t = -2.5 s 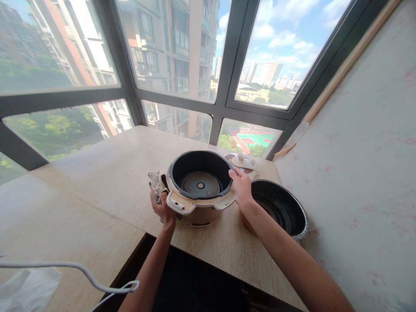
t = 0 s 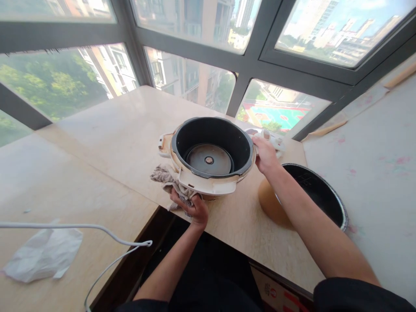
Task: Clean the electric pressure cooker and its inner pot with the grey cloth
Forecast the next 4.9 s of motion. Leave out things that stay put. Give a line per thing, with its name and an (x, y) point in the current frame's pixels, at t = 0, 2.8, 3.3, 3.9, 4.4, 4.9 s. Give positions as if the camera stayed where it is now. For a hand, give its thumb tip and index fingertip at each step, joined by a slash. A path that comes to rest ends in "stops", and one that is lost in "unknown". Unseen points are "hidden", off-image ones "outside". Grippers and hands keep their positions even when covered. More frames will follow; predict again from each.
electric pressure cooker body: (211, 156) hidden (200, 143) (199, 145) (201, 149) (200, 143)
grey cloth: (173, 184) hidden (180, 179) (174, 179) (173, 176) (153, 149)

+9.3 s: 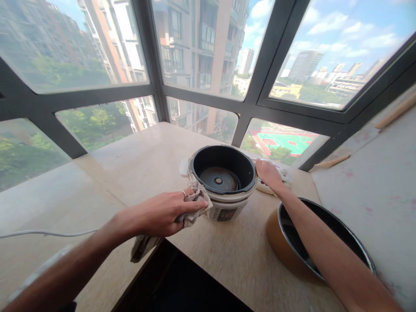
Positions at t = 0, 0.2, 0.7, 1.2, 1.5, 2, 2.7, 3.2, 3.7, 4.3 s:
grey cloth: (192, 205) (200, 228) (181, 220) (162, 192) (159, 201) (161, 202) (172, 198) (172, 198) (165, 198) (173, 225)
left hand: (183, 217)/(210, 206) (182, 241)/(216, 226) (176, 227)/(188, 204) (167, 199)/(163, 183) (175, 202)/(173, 189) (182, 201)/(177, 188) (242, 237)/(243, 233) (178, 206)/(177, 203) (169, 203)/(162, 189) (177, 224)/(168, 213)
right hand: (257, 161)/(256, 168) (257, 160)/(256, 168) (257, 160)/(256, 167) (257, 160)/(256, 166) (255, 160)/(255, 165) (258, 156)/(253, 170) (289, 184)/(288, 192) (324, 258)/(310, 265) (268, 248)/(260, 267) (199, 243)/(205, 217)

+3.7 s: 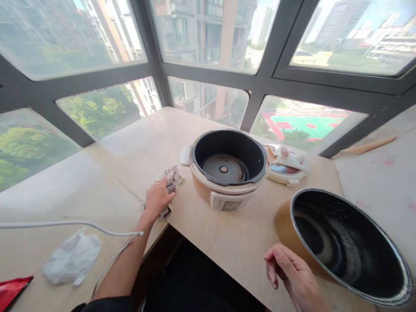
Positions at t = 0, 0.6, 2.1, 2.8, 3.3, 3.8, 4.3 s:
grey cloth: (168, 186) (171, 217) outside (325, 232) (341, 253) (354, 237) (342, 217)
inner pot with black interior: (341, 243) (341, 243) (341, 243) (332, 233) (331, 232) stops
left hand: (173, 191)/(166, 177) (178, 215)/(169, 202) (303, 221)/(288, 200) (296, 213)/(296, 188) (296, 210)/(293, 188) (293, 211)/(293, 187) (291, 212)/(293, 189)
right hand: (276, 246)/(265, 263) (199, 236)/(207, 208) (399, 232)/(412, 227) (300, 207)/(307, 205) (307, 248)/(287, 230) (328, 249)/(318, 245) (306, 213)/(300, 214)

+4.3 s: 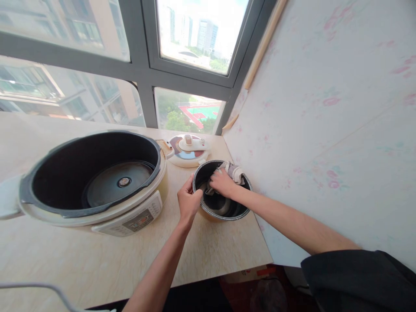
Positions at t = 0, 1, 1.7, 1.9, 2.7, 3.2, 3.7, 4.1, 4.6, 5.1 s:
grey cloth: (228, 177) (226, 198) (210, 195) (212, 200) (227, 188) (223, 175) (200, 169) (204, 186) (224, 190) (208, 191)
left hand: (199, 192)/(197, 172) (199, 188)/(195, 174) (191, 180)/(195, 175) (191, 180)/(196, 175) (199, 190)/(199, 170) (199, 189)/(199, 170) (200, 187)/(200, 173) (202, 188)/(201, 177) (201, 185)/(195, 171) (199, 182)/(195, 171)
right hand: (213, 185)/(211, 188) (216, 194)/(216, 190) (202, 194)/(201, 187) (210, 203)/(207, 196) (238, 195)/(227, 200) (228, 185)/(221, 174) (202, 177)/(197, 164) (205, 189)/(198, 181) (229, 182)/(229, 179) (202, 191)/(197, 182)

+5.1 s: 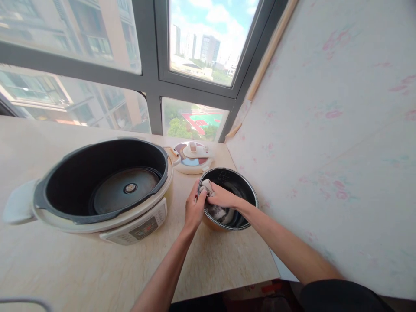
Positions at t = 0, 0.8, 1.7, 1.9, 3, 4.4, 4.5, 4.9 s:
grey cloth: (213, 199) (232, 195) (216, 203) (217, 195) (223, 212) (231, 197) (228, 196) (223, 196)
left hand: (204, 190)/(200, 178) (205, 198)/(206, 178) (204, 191)/(201, 180) (204, 192)/(201, 180) (201, 192)/(199, 180) (203, 196)/(200, 178) (203, 196)/(200, 179) (205, 192)/(202, 179)
right hand: (207, 198)/(202, 189) (228, 198)/(226, 203) (223, 204)/(213, 209) (225, 201)/(218, 196) (226, 216)/(215, 218) (231, 201)/(225, 205) (228, 201)/(220, 201) (224, 198)/(217, 192)

